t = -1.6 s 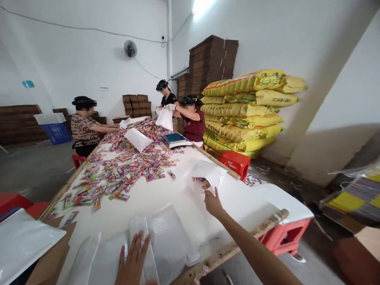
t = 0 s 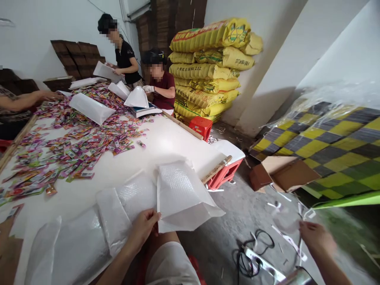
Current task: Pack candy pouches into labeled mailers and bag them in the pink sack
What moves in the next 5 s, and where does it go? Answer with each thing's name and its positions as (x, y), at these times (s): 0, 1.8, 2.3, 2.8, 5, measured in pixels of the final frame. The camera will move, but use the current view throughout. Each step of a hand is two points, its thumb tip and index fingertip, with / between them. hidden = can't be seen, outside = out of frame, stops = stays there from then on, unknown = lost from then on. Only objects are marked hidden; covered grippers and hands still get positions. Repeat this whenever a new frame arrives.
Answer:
white bubble mailer: (66, 252) (50, 271) (36, 280) stops
white bubble mailer: (181, 194) (159, 185) stops
left hand: (161, 211)/(158, 221) outside outside outside outside

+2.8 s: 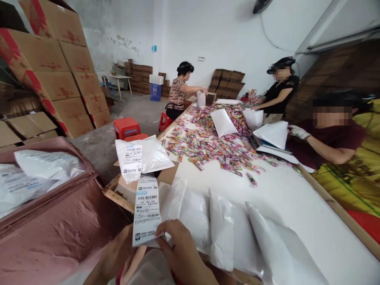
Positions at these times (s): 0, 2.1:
left hand: (143, 227)/(149, 224) (146, 211)/(148, 204)
right hand: (160, 239)/(154, 235) (267, 231)/(264, 236)

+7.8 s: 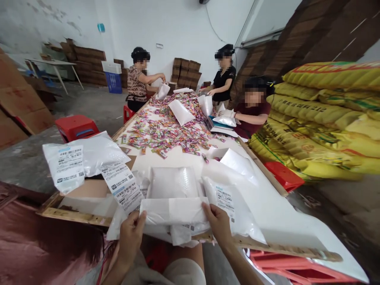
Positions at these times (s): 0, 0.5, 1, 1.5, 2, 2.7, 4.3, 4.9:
white bubble mailer: (173, 196) (175, 207) (169, 201) (161, 198) (164, 196) stops
white bubble mailer: (235, 164) (235, 164) (235, 164) (235, 164) (235, 164) (235, 164) (212, 191) (222, 206)
strip of shipping labels: (123, 187) (123, 187) (89, 208) (110, 206) (120, 196) (96, 209) (136, 191) (136, 191)
shipping label: hidden hidden hidden (124, 239) (134, 229) (152, 193) (158, 186) (158, 186)
left hand: (146, 212)/(146, 222) (138, 209)/(136, 204) (99, 218)/(99, 213) (113, 225)/(121, 215) (123, 211)/(130, 203) (98, 217)/(104, 211) unknown
right hand: (203, 203)/(211, 218) (197, 222)/(191, 222) (157, 225)/(155, 227) (139, 197)/(141, 180) (139, 201)/(134, 195) (155, 182)/(154, 171) (251, 199)/(243, 199) (221, 242)/(214, 236)

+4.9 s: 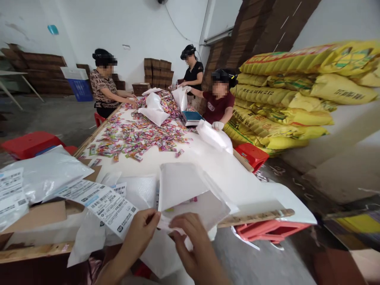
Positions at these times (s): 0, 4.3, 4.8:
white bubble mailer: (187, 196) (170, 208) (171, 205)
left hand: (162, 211)/(159, 225) (135, 225)/(134, 235) (129, 221)/(137, 211)

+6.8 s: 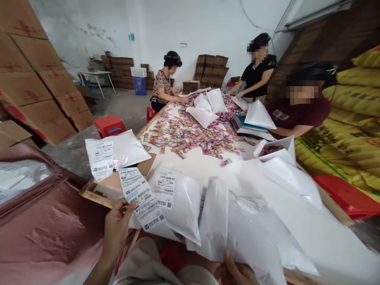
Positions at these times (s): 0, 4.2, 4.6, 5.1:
white bubble mailer: hidden outside (232, 173) (211, 219)
strip of shipping labels: (140, 198) (124, 203) stops
left hand: (136, 201)/(134, 200) (182, 206)/(178, 195) (171, 179)/(189, 186) (190, 217)/(181, 225)

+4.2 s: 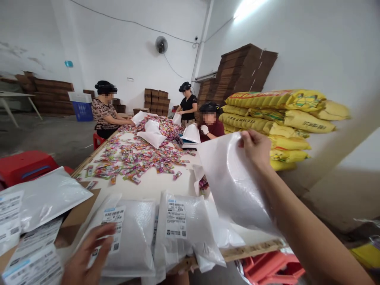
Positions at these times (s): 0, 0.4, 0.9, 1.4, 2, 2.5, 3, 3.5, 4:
white bubble mailer: (236, 180) (149, 187) (152, 236) (154, 232) (152, 229) (142, 225) (136, 228) (136, 231) (142, 232)
left hand: (121, 236)/(121, 226) (107, 211)/(131, 212) (131, 243)/(124, 260) (130, 242)/(123, 271) (136, 244)/(124, 267) (112, 245)/(101, 269) (101, 253)/(90, 277) (89, 254)/(103, 234) (91, 267)/(94, 276)
right hand: (242, 132)/(240, 143) (191, 168)/(190, 177) (184, 259)/(176, 260) outside outside unknown

